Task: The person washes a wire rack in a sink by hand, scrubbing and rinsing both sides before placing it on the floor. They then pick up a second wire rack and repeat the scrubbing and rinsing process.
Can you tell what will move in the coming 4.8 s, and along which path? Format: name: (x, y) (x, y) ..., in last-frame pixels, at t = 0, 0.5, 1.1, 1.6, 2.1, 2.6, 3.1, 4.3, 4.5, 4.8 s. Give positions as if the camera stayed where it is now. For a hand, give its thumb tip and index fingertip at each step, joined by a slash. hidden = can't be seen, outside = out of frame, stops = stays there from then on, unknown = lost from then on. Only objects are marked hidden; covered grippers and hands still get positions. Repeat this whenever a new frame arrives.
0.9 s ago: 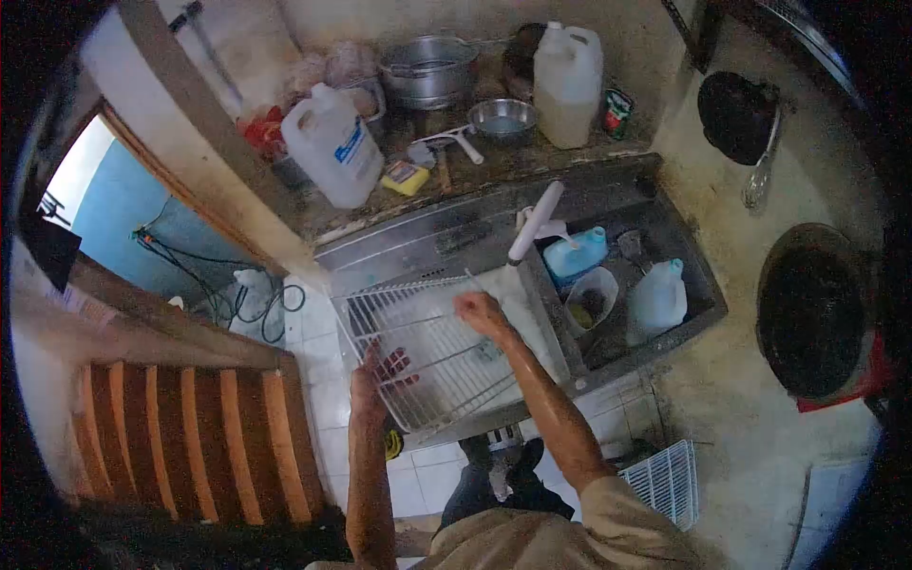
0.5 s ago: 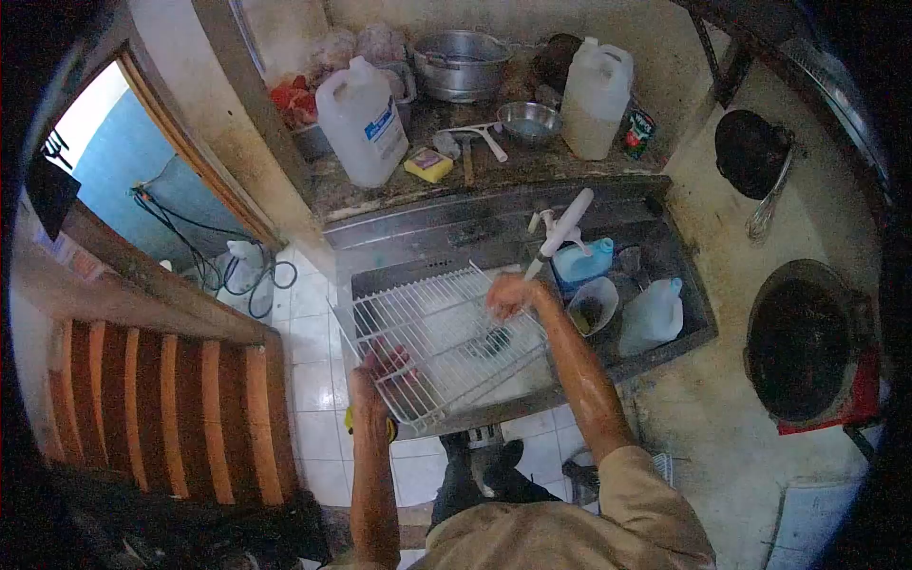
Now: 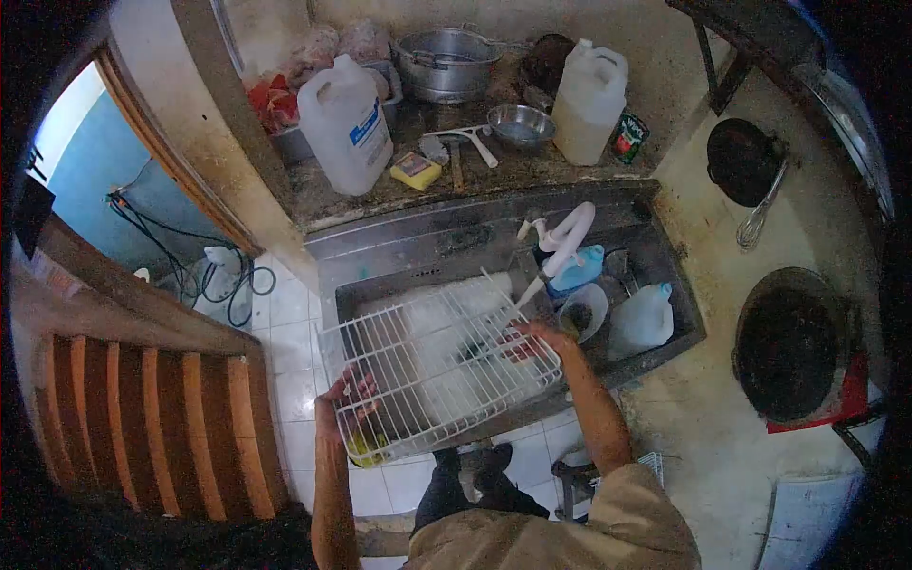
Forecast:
white wire rack: (439, 365) (539, 363) (519, 357) (462, 369) (497, 352) (519, 355) (426, 346) (425, 317) (429, 316) (440, 291)
left hand: (340, 380)/(354, 367) (486, 328)/(464, 317) (535, 310)/(523, 294) (531, 300)/(531, 288) (526, 328)/(529, 309) (426, 312)/(442, 320) (389, 351)/(395, 339) (409, 305)/(414, 300) (426, 301)/(428, 300) (479, 285)/(468, 288)
right hand: (521, 325)/(510, 324) (579, 384)/(586, 364) (525, 390)/(538, 358) (488, 376)/(487, 355) (543, 360)/(548, 345) (602, 387)/(599, 371) (475, 301)/(478, 294) (504, 299)/(488, 298) (496, 301)/(488, 300) (506, 329)/(501, 309)

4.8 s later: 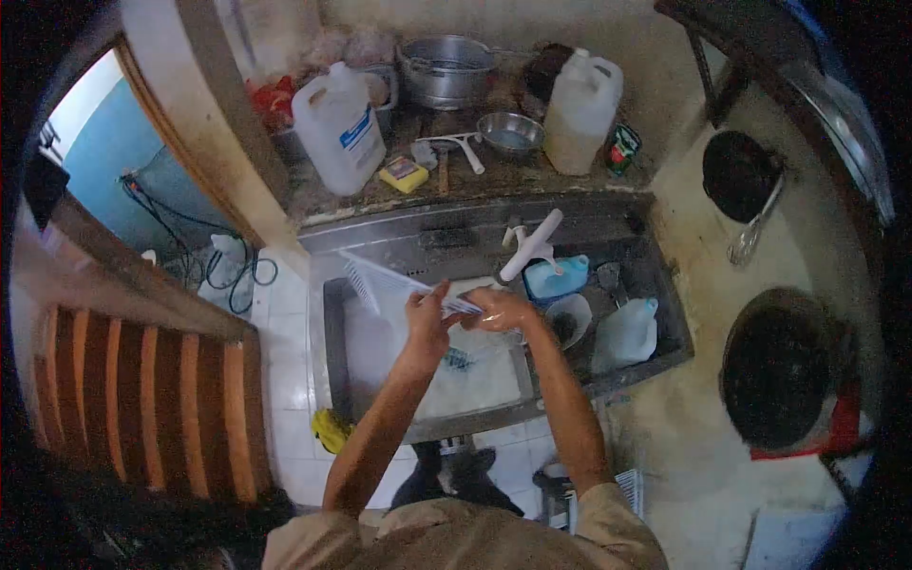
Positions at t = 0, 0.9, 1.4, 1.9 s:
white wire rack: (406, 288) (472, 326) (435, 352) (561, 421)
left hand: (442, 284)/(435, 287) (447, 301)/(440, 297) (377, 348)/(373, 351) (460, 362)/(467, 361)
right hand: (465, 328)/(464, 309) (485, 348)/(489, 331) (491, 365)/(498, 351) (624, 483)/(625, 473)

